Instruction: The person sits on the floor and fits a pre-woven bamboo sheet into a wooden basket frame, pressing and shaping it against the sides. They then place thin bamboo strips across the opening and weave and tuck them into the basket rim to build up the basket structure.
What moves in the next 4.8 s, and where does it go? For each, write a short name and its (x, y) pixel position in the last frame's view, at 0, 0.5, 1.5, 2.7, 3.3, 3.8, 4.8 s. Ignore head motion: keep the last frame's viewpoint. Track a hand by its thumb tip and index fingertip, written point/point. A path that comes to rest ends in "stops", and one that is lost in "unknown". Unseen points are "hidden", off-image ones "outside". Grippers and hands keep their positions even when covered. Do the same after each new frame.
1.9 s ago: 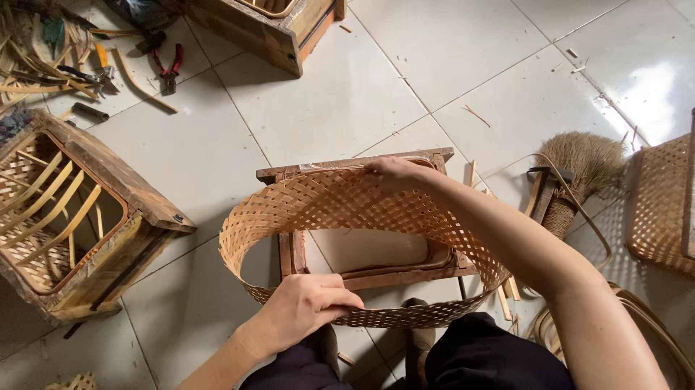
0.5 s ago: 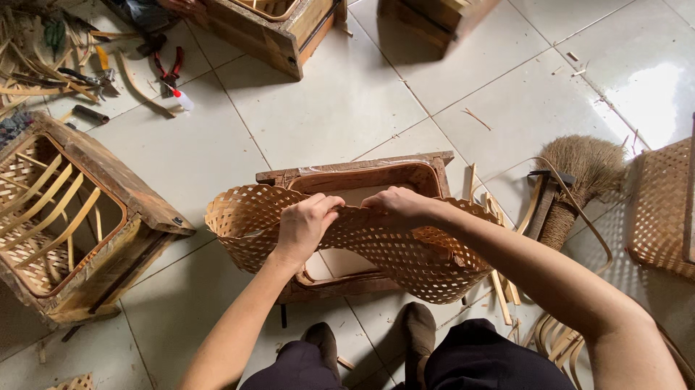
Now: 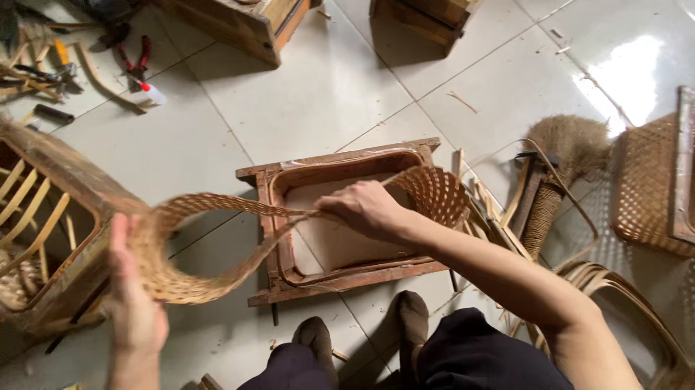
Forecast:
woven bamboo loop: (304, 222) (363, 213) (357, 220) (353, 220) (357, 218) (362, 218) (362, 219)
left hand: (109, 253)/(118, 214) (262, 221)/(258, 191) (298, 200)/(281, 207) (350, 222)/(350, 220) (362, 239)/(354, 214) (330, 176)/(334, 164) (352, 173)/(360, 167)
right hand: (332, 208)/(316, 201) (382, 212)/(371, 201) (354, 211)/(356, 216) (425, 223)/(424, 198) (433, 223)/(429, 211) (417, 158)/(413, 144) (424, 156)/(413, 144)

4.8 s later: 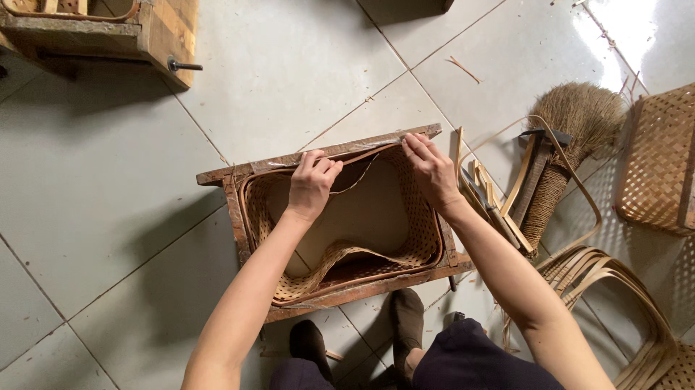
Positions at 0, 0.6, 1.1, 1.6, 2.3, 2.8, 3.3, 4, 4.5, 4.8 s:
left hand: (331, 169)/(340, 161) (286, 174)/(287, 166) (252, 191)/(228, 163) (254, 190)/(231, 160) (253, 191)/(248, 197) (251, 189)/(247, 194) (245, 184)/(222, 151) (296, 164)/(301, 155) (297, 315)/(293, 258) (280, 326)/(272, 274)
right hand: (414, 150)/(402, 136) (381, 172)/(370, 153) (330, 191)/(317, 181) (335, 191)/(320, 181) (341, 192)/(322, 181) (332, 194)/(320, 181) (316, 183)/(307, 169) (357, 158)/(335, 145) (348, 246)/(338, 233) (340, 251)/(331, 244)

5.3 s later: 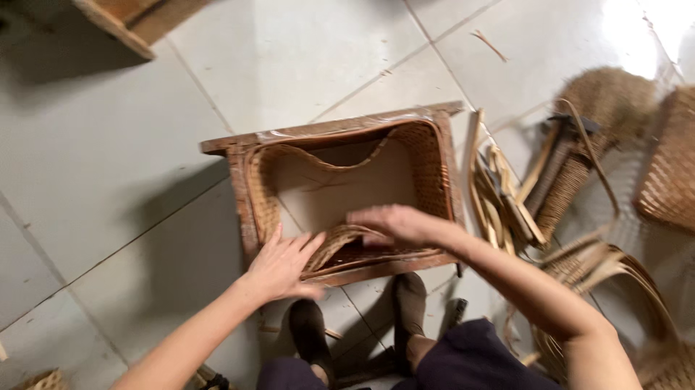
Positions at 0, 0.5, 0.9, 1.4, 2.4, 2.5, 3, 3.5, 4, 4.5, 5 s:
thin bamboo sliver: hidden hidden hidden hidden hidden hidden hidden (421, 168) (513, 61) stops
left hand: (320, 302)/(320, 236) (369, 283)/(372, 237) (373, 282)/(370, 240) (340, 141)/(347, 132) (350, 164)/(344, 138) (346, 159)/(344, 137) (355, 165)/(343, 137) (357, 168)/(347, 116) (353, 164)/(348, 115) (351, 161)/(350, 114) (354, 170)/(345, 113)
right hand: (364, 243)/(346, 216) (436, 276)/(422, 239) (429, 260)/(421, 241) (437, 141)/(421, 103) (396, 163)/(372, 139) (379, 174)/(364, 154) (323, 193)/(316, 181) (451, 119)/(443, 102) (325, 182)/(317, 180) (319, 170)/(312, 167) (328, 163)/(334, 168)

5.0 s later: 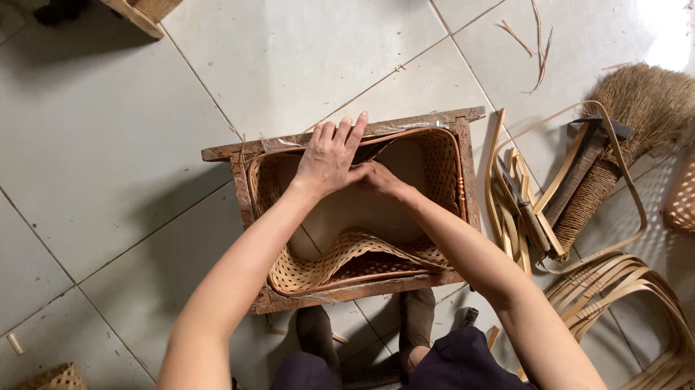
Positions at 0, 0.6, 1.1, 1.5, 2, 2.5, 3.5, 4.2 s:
woven bamboo loop: (356, 211) (354, 211) (355, 211) (356, 211) (356, 212) (359, 211) (352, 220) outside
left hand: (367, 172)/(361, 113) (366, 159)/(365, 109) (362, 156)/(366, 113) (366, 160)/(367, 113) (366, 190)/(373, 159) (382, 249)/(366, 202) (350, 268)/(358, 262) (309, 336)/(254, 332)
right hand: (340, 164)/(347, 169) (343, 162)/(325, 162) (333, 250)/(324, 247) (344, 256)/(329, 258) (433, 188)/(423, 174) (450, 183)/(458, 149) (376, 160)/(370, 149) outside

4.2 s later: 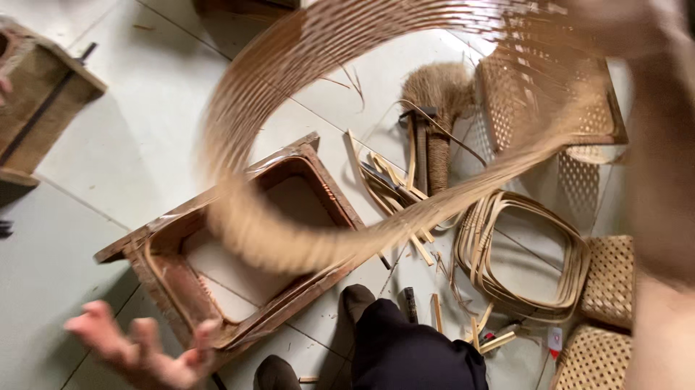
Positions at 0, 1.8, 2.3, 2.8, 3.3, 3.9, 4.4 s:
woven bamboo loop: (396, 125) hidden (488, 112) stops
woven bamboo loop: hidden hidden (216, 261) (240, 263) (236, 259) (223, 241) (182, 286)
right hand: (549, 6)/(556, 5) (347, 160)/(347, 152) (300, 168)/(281, 138) (240, 212)/(248, 211) (234, 257)/(245, 230) (233, 219)/(230, 218) (221, 251)/(205, 252)

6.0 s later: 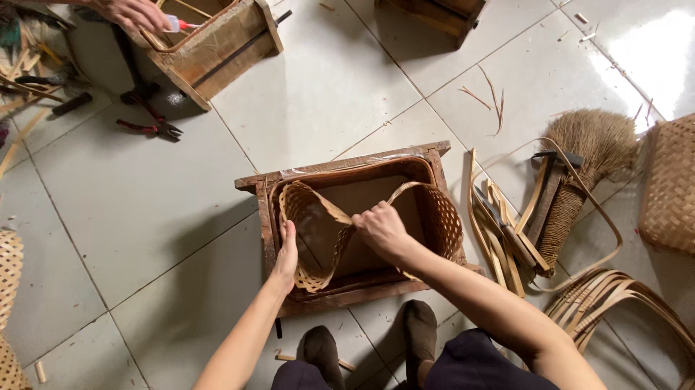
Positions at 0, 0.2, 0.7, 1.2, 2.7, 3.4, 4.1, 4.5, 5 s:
left hand: (288, 222)/(282, 218) (293, 219)/(282, 222) (342, 241)/(332, 213) (342, 226)/(343, 220) (317, 220)/(316, 204) (292, 288)/(291, 293) (353, 200)/(347, 201) (354, 200)/(347, 203) (380, 314)/(380, 271)
right hand: (361, 222)/(365, 226) (356, 222)/(360, 226) (353, 223)/(357, 224) (450, 243)/(461, 214) (374, 264)/(364, 245) (379, 266)/(368, 259) (427, 176)/(419, 135) (428, 157)/(419, 142) (364, 262)/(359, 265)

